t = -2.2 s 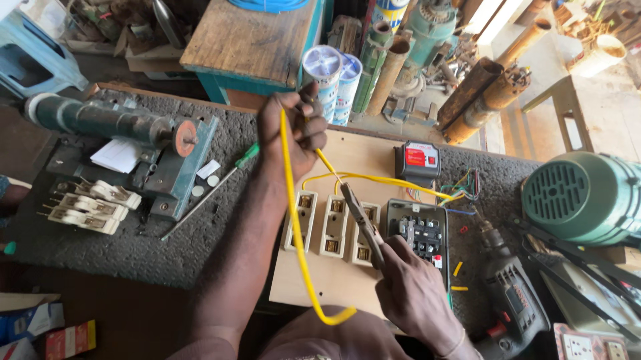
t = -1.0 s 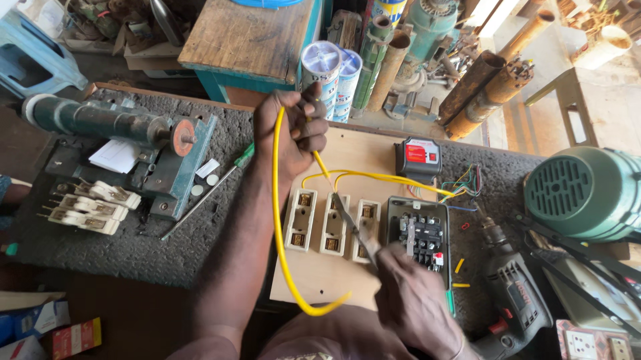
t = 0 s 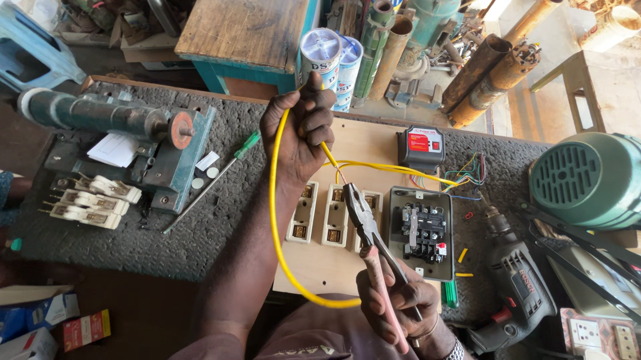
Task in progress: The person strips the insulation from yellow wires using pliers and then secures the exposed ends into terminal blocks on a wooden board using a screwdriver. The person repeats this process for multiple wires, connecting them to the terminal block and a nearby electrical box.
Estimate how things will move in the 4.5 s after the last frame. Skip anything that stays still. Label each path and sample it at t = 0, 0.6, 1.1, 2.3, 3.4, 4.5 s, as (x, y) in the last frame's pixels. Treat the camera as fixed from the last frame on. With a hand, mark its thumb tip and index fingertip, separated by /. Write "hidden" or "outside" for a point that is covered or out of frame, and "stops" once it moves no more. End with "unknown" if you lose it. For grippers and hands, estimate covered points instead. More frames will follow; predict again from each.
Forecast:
long yellow wire: (272, 200) (271, 201) (271, 200) (272, 191) (266, 191) (332, 200)
pliers with pink handle: (374, 248) (366, 251) (371, 248) (371, 246) (482, 231) (460, 230)
left hand: (293, 95)/(316, 77) (287, 95)/(310, 79) (293, 94)/(315, 77) (291, 96)/(313, 76) (261, 131)/(292, 128) (313, 189)/(318, 168)
right hand: (403, 300)/(387, 276) (408, 309)/(378, 282) (391, 307)/(382, 281) (403, 301)/(386, 277) (473, 265)/(486, 234) (367, 234)/(375, 222)

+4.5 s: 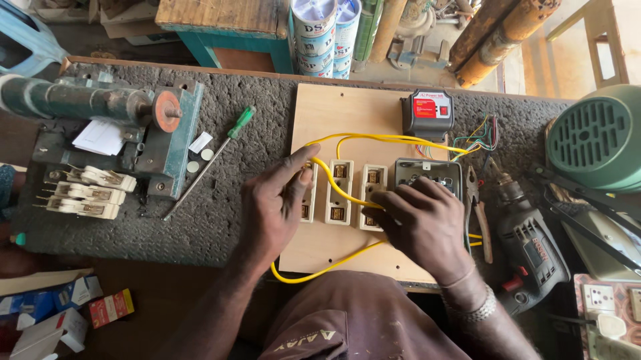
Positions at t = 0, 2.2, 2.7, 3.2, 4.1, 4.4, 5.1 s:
long yellow wire: (330, 180) hidden (239, 234) (240, 245) (265, 266) (283, 256) (288, 251)
left hand: (308, 170)/(312, 146) (340, 224)/(347, 221) (366, 223)/(378, 207) (359, 230)/(374, 219) (396, 234)/(404, 207) (394, 231)/(395, 231) (415, 252)/(415, 248)
right hand: (370, 213)/(377, 200) (339, 231)/(341, 227) (382, 217)/(389, 210) (390, 225)/(388, 217) (417, 202)/(418, 210) (461, 225)/(423, 217) (447, 234)/(427, 234)

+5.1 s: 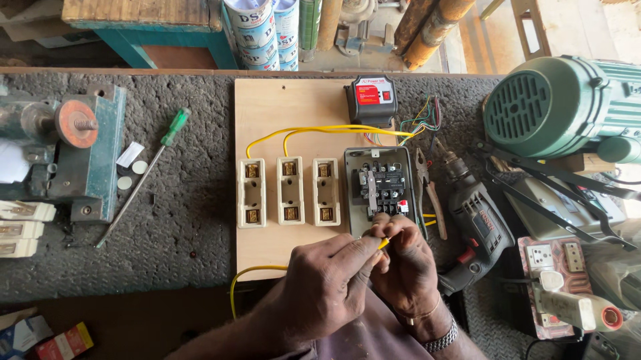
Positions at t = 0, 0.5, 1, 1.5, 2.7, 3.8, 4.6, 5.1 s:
long yellow wire: (245, 271) (251, 271) (255, 276) (339, 174) (460, 206) (419, 89) (416, 98) (412, 103)
left hand: (379, 259)/(379, 255) (390, 269)/(386, 261) (382, 253)/(379, 249) outside (348, 227)/(371, 234) (335, 135)/(329, 137) (334, 147)/(328, 147) (335, 150)/(327, 149)
right hand: (410, 233)/(391, 234) (414, 239)/(399, 239) (399, 236)/(381, 235) (355, 234)/(336, 226) (542, 198)/(551, 184) (416, 92)/(434, 105) (414, 100)/(430, 109) (406, 105)/(424, 109)

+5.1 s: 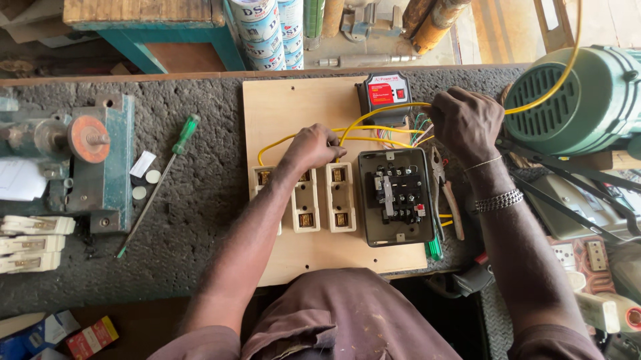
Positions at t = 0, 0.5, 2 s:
long yellow wire: (425, 105) (399, 89) (402, 84)
green screwdriver with yellow shaft: (435, 245) (435, 245) (417, 162)
right hand: (419, 108)/(438, 112) (458, 206)/(462, 207) (401, 167)/(480, 143)

